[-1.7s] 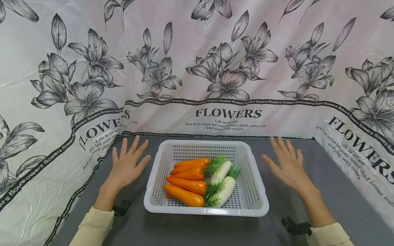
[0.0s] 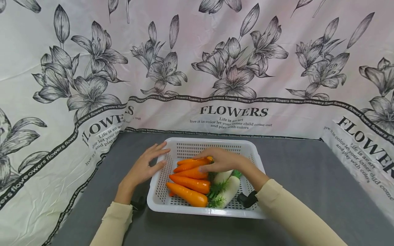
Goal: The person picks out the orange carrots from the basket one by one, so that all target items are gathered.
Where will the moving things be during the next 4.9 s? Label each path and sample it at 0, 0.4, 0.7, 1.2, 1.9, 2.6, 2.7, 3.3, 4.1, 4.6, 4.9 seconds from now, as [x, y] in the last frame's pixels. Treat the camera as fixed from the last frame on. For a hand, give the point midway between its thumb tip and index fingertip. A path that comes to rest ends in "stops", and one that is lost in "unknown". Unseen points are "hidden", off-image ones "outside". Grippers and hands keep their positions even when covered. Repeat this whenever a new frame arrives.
orange carrot: hidden [193, 167] [194, 168] [204, 159] [220, 143] [263, 143] [268, 148] [271, 154] stops

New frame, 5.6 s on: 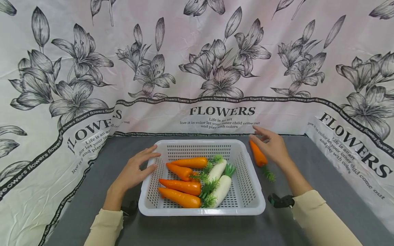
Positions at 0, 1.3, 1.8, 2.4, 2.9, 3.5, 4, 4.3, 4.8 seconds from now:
right hand: [253, 131] [207, 146] [200, 154] [199, 160] [198, 164] [197, 166] [196, 165] stops

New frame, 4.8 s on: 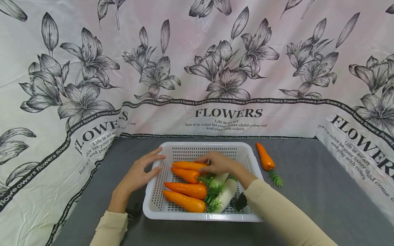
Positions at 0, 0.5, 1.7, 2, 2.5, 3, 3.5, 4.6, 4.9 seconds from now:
orange carrot: [191, 166] [190, 161] [197, 144] [208, 137] [246, 134] [271, 143] [277, 151] [277, 156] [277, 157]
right hand: [199, 166] [199, 161] [207, 144] [217, 139] [253, 136] [277, 146] [283, 153] stops

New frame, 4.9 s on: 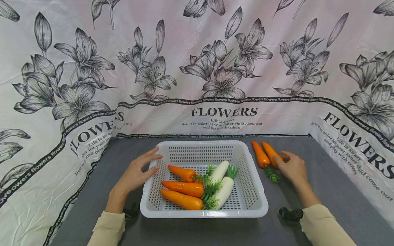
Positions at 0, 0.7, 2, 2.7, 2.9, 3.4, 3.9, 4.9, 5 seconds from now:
orange carrot: [183, 174] [183, 174] [183, 174] [183, 174] [182, 173] [184, 171] [189, 158] [245, 138] [250, 138]
right hand: [279, 153] [269, 137] [219, 140] [191, 164] [187, 169] [189, 169] [199, 158] [253, 140] [257, 141]

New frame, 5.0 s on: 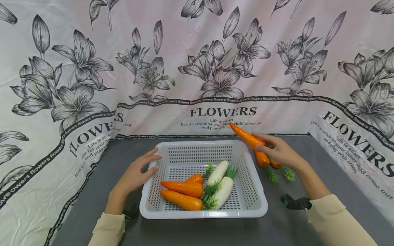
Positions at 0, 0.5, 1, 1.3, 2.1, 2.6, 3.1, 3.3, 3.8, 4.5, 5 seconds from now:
orange carrot: [249, 138] [269, 139] [282, 146] [285, 149] [282, 153] stops
right hand: [256, 140] [276, 143] [288, 148] [290, 151] [288, 156] [289, 153] [283, 139] [276, 134] [251, 124] [209, 143] [195, 164]

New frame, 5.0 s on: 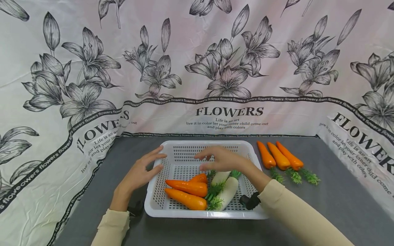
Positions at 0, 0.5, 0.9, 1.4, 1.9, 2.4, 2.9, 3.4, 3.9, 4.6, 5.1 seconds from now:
orange carrot: [188, 187] [188, 187] [188, 187] [187, 186] [188, 181] [189, 174] [189, 171] [201, 155] [237, 140] [283, 139] [293, 146]
right hand: [200, 163] [199, 177] [197, 186] [199, 186] [199, 179] [192, 174] [195, 170] [209, 155] [243, 140] [287, 140] [297, 147]

